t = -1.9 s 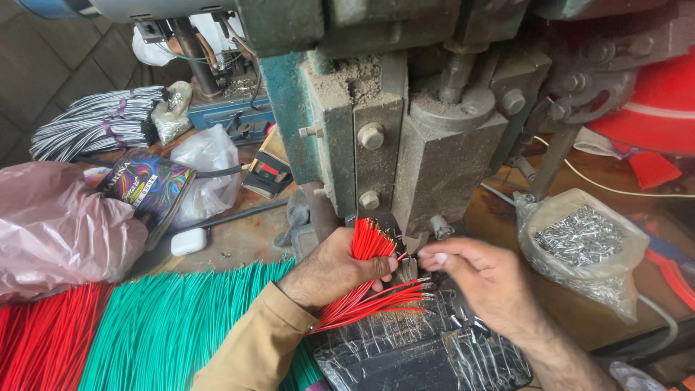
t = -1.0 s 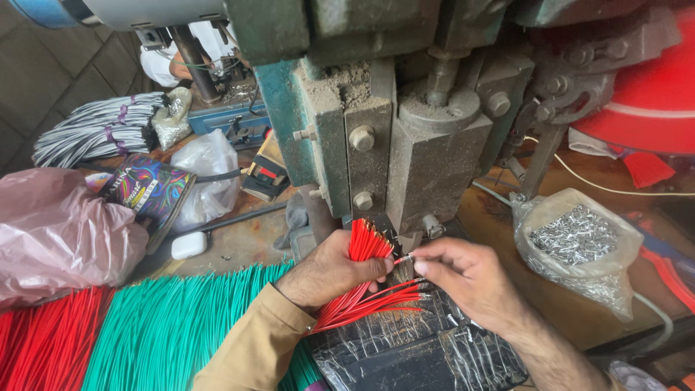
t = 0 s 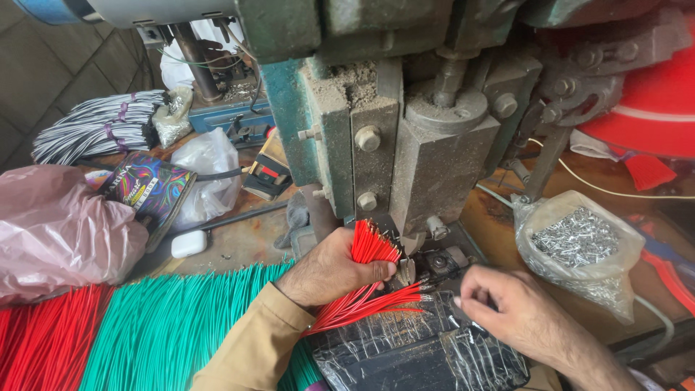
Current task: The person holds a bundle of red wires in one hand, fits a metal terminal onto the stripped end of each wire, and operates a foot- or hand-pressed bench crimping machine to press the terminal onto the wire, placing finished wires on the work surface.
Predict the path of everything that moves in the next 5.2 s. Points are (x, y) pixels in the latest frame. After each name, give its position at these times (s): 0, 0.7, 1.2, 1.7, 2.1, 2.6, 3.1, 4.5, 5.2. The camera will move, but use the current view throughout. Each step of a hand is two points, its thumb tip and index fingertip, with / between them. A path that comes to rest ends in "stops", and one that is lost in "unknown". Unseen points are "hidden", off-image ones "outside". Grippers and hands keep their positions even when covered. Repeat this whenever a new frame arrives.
small metal terminal: (457, 301) (410, 258) hidden hidden hidden hidden hidden hidden hidden
small metal terminal: hidden hidden hidden hidden (447, 261) (409, 259) (411, 272) hidden hidden
right hand: (461, 306)/(473, 305) (425, 261)/(420, 256) (422, 261)/(416, 258) (458, 319)/(451, 302) (456, 265)/(445, 259) (424, 262)/(417, 258) (431, 276)/(422, 268) (431, 259)/(423, 253) (423, 262)/(417, 257)

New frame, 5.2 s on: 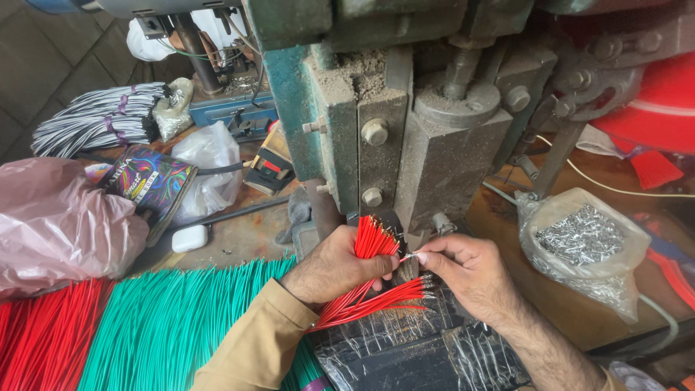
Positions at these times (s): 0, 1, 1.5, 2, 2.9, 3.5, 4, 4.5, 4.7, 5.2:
small metal terminal: hidden hidden hidden hidden (476, 299) (464, 289) (420, 251) (416, 254) stops
right hand: (426, 259)/(419, 254) (424, 258)/(419, 255) (423, 257)/(417, 253) (423, 254)/(417, 252) (486, 304)/(481, 294) (473, 293)/(470, 284) (441, 256)/(432, 247) (429, 255)/(424, 253) (427, 257)/(422, 254) (428, 263)/(419, 255)

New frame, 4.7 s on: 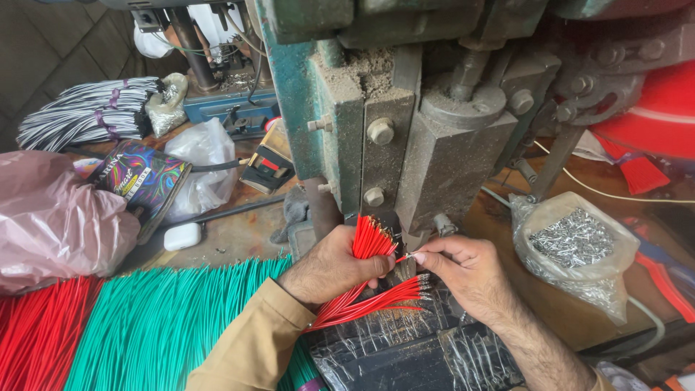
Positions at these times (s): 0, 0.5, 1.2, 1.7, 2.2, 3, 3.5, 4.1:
small metal terminal: hidden hidden (471, 291) (427, 253) (416, 255) (405, 259) hidden hidden
right hand: (422, 258)/(417, 255) (423, 264)/(414, 256) (481, 298)/(475, 287) (442, 263)/(439, 256) (432, 258)/(426, 252) (418, 262)/(413, 259) (471, 312)/(459, 302) (436, 258)/(427, 251)

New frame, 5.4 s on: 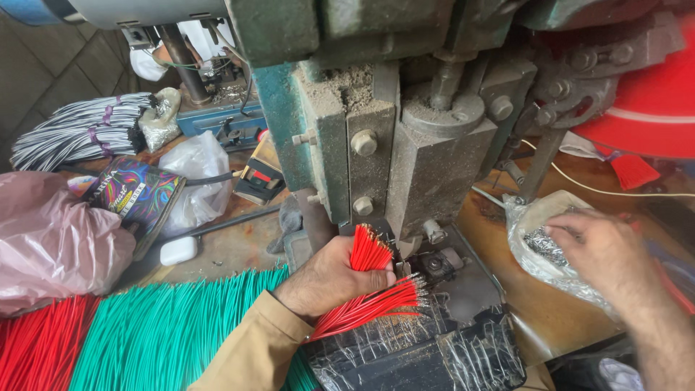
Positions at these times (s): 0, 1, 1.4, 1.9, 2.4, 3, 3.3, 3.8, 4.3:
right hand: (550, 237)/(548, 226) (468, 330)/(458, 320) (473, 320)/(462, 313) (468, 288)/(460, 281) (427, 266)/(420, 258) (416, 266)/(412, 264) (449, 287)/(439, 280) (461, 269)/(457, 269) (417, 263)/(411, 260)

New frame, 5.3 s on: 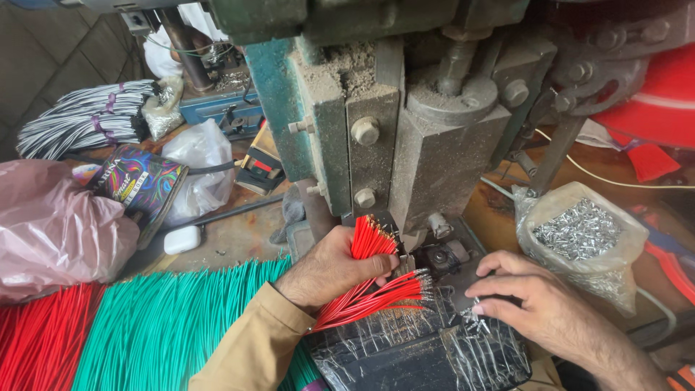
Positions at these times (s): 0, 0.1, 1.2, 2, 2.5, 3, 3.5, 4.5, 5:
right hand: (474, 306)/(469, 292) (477, 308)/(479, 298) (423, 258)/(418, 254) (466, 282)/(456, 275) (484, 296)/(481, 287) (439, 261)/(429, 255) (421, 257)/(416, 252) (480, 290)/(469, 282) (470, 298)/(468, 281)

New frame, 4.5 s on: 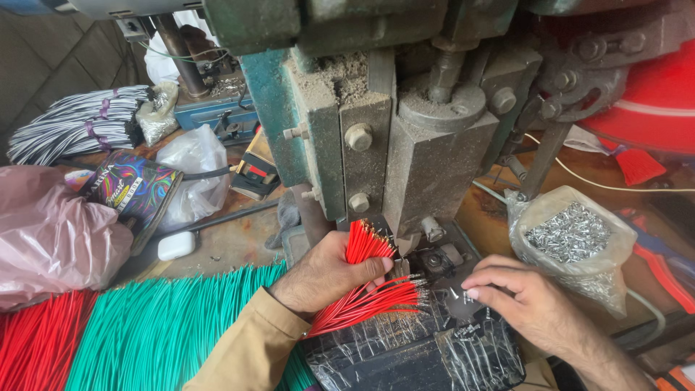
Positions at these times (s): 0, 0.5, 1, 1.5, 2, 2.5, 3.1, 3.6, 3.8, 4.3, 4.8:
right hand: (475, 293)/(464, 285) (465, 301)/(463, 285) (463, 263)/(455, 256) (419, 261)/(414, 257) (429, 275)/(420, 268) (445, 272)/(437, 263) (417, 260)/(412, 257) (426, 276)/(418, 269) (449, 329)/(439, 316) (439, 262)/(426, 256) (418, 263)/(417, 263)

